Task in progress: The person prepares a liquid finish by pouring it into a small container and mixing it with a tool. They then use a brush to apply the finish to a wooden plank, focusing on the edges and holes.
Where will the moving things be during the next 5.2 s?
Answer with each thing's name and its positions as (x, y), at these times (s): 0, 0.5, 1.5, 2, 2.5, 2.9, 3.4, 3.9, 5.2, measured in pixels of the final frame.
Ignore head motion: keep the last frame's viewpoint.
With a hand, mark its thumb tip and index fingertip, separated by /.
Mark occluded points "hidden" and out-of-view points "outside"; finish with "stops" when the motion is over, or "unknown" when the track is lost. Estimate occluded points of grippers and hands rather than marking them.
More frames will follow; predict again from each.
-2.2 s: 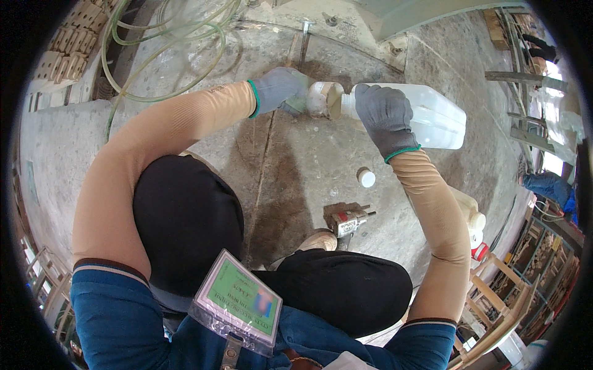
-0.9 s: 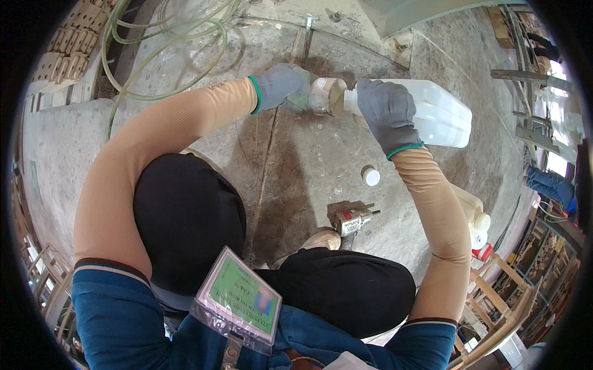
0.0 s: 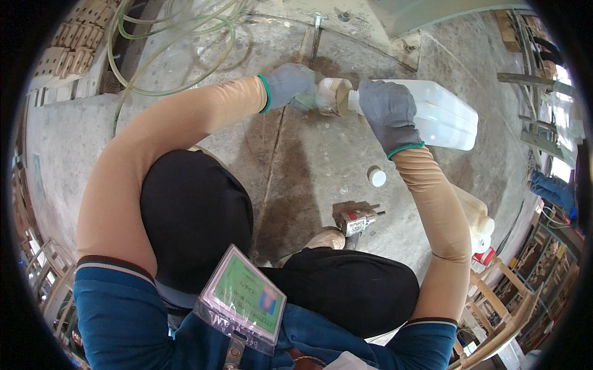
translucent white plastic jug: (426, 113) (425, 112) (423, 111) (427, 112) (436, 114) (439, 113) (440, 115) (452, 125) (497, 160)
small white jug cap: (377, 177) (377, 177) (377, 177) (377, 177) (377, 177) (377, 177) (377, 177) (377, 177) (442, 154)
small mixing cup with green base: (333, 97) (332, 97) (331, 98) (333, 97) (348, 94) (352, 92) (355, 84) (393, 77) (406, 158)
left hand: (316, 88)/(319, 87) (312, 89)/(319, 82) (307, 93)/(319, 85) (317, 86)/(321, 81) (326, 79)/(335, 78) (329, 75)/(335, 76) (330, 75)/(334, 69) (358, 49)/(363, 53) (314, 113)/(338, 86)
right hand: (370, 99)/(371, 92) (363, 94)/(367, 91) (364, 95)/(365, 92) (371, 105)/(374, 90) (412, 100)/(411, 91) (411, 96)/(413, 91) (413, 96)/(413, 90) (442, 117)/(440, 99) (429, 152)/(448, 152)

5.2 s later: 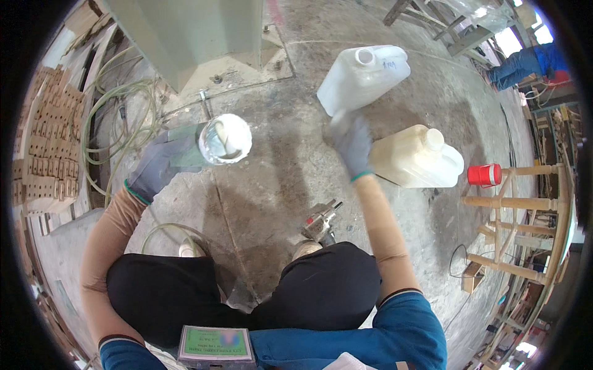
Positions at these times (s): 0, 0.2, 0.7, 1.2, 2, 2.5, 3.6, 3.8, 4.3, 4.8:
small mixing cup with green base: (224, 140) (232, 141) (267, 143) (288, 170) (290, 200) stops
metal mixing rod: (206, 106) (206, 106) (206, 106) (206, 106) (210, 111) (249, 136) (284, 212) (284, 212) (304, 211) (309, 198)
left hand: (192, 156)/(198, 131) (193, 141)/(203, 132) (234, 146)/(243, 140) (268, 192)/(270, 193) (232, 142)/(229, 138) (241, 150)/(245, 152) (251, 141)/(254, 142) (253, 143)/(258, 143) (251, 144)/(258, 143) (260, 174)/(266, 180)
right hand: (334, 127)/(352, 114) (366, 60)/(378, 43) (356, 71)/(359, 50) (344, 203)/(355, 190) (334, 212)/(341, 207) (301, 204)/(305, 194) (270, 233)/(268, 226) (267, 226)/(265, 222) (299, 242)/(304, 236) (305, 222)/(309, 218)

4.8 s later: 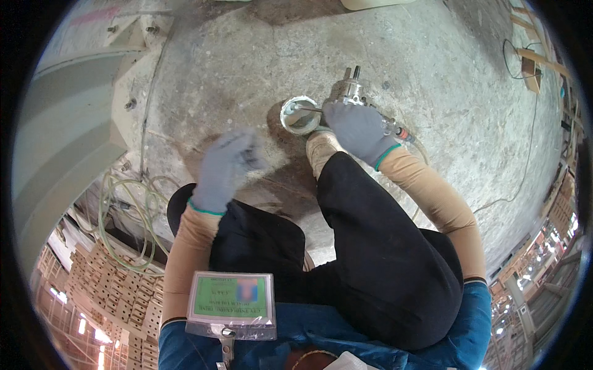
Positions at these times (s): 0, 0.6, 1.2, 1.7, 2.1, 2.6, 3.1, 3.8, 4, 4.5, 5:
metal mixing rod: (312, 110) (299, 133) (309, 127) (307, 126) (305, 129) (293, 137) (301, 138) (303, 129) (304, 134) (291, 136) (294, 133)
silver pneumatic drill: (353, 96) (352, 109) (375, 203) (355, 191) (344, 195) (338, 203) (345, 204) (341, 199) (343, 203) (332, 200) (335, 201)
left hand: (242, 137)/(255, 130) (307, 143)/(318, 146) (314, 127)/(323, 132) (315, 131)/(325, 134) (337, 194)/(331, 155) (319, 156)/(337, 163) (325, 159)/(341, 164) (329, 150)/(345, 163) (329, 156)/(346, 163) (318, 149)/(332, 159) (325, 148)/(336, 160)
right hand: (335, 123)/(335, 115) (368, 122)/(373, 93) (386, 215)/(385, 180) (368, 207)/(375, 179) (366, 197)/(380, 182) (359, 205)/(370, 184) (367, 206)/(377, 187) (372, 187)/(380, 182) (372, 195)/(383, 186) (364, 191)/(372, 182) (362, 193)/(364, 174)

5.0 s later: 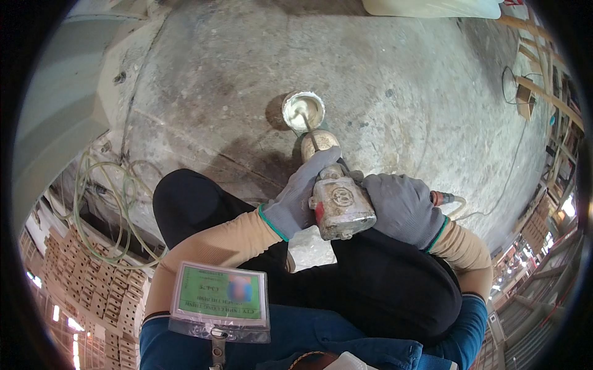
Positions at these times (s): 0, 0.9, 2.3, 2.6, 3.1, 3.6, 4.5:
left hand: (333, 150)/(341, 163) (330, 159)/(340, 165) (326, 147)/(340, 161) (335, 150)/(348, 166) (334, 158)/(344, 170) (329, 163)/(341, 169) (328, 151)/(340, 162)
right hand: (364, 199)/(368, 181) (366, 210)/(378, 196) (359, 202)/(374, 188) (371, 197)/(380, 189) (371, 206)/(379, 195) (368, 209)/(375, 194) (366, 193)/(374, 182)

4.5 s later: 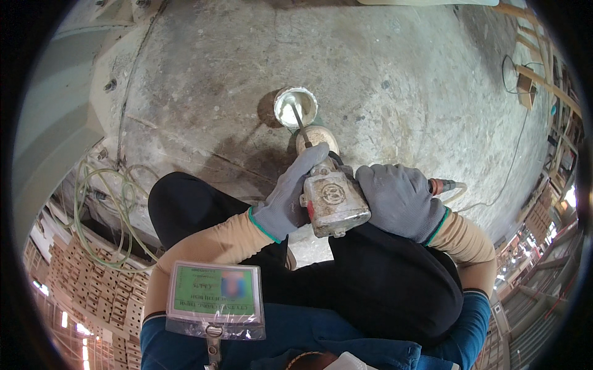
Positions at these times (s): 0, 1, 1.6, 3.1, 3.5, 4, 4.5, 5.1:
metal mixing rod: (300, 125) (307, 127) (308, 139) (309, 132) (307, 139) (305, 140) (310, 135) (301, 140)
silver pneumatic drill: (335, 203) (339, 204) (347, 213) (346, 208) (346, 210) (347, 212) (347, 211) (340, 213)
left hand: (320, 149)/(333, 159) (319, 153)/(342, 164) (328, 177)/(341, 165) (335, 206)/(341, 164) (332, 201)/(339, 166) (334, 196)/(336, 167) (329, 166)/(343, 169) (318, 187)/(332, 166)
right hand: (361, 191)/(370, 179) (367, 193)/(376, 184) (368, 210)/(380, 194) (366, 206)/(377, 190) (363, 212)/(373, 192) (364, 212)/(375, 192) (369, 209)/(379, 192) (364, 209)/(370, 191)

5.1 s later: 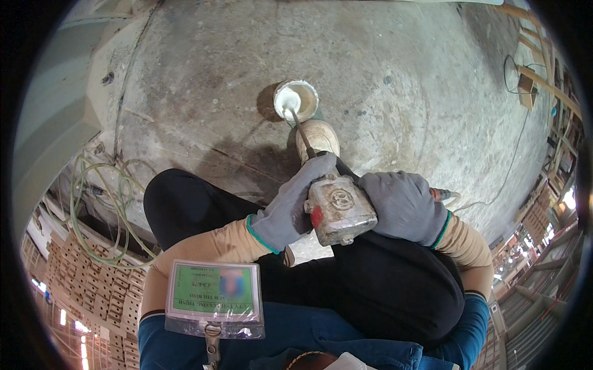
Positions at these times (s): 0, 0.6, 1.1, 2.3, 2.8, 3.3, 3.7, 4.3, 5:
metal mixing rod: (302, 133) (310, 123) (308, 132) (309, 131) (307, 121) (298, 119) (308, 121) (308, 126) (299, 131)
silver pneumatic drill: (341, 209) (342, 202) (347, 209) (341, 206) (336, 200) (323, 203) (333, 205) (335, 211) (324, 214)
left hand: (319, 182)/(333, 160) (322, 153)/(339, 155) (324, 168)/(341, 164) (322, 152)/(334, 155) (323, 145)/(336, 153) (307, 147)/(325, 155) (305, 148)/(335, 155) (309, 162)/(332, 161) (302, 163)/(322, 167)
right hand: (365, 205)/(371, 186) (368, 195)/(379, 184) (370, 207)/(378, 190) (365, 208)/(374, 186) (364, 202)/(371, 184) (356, 198)/(362, 185) (366, 200)/(373, 189) (366, 206)/(374, 191) (360, 206)/(357, 180)

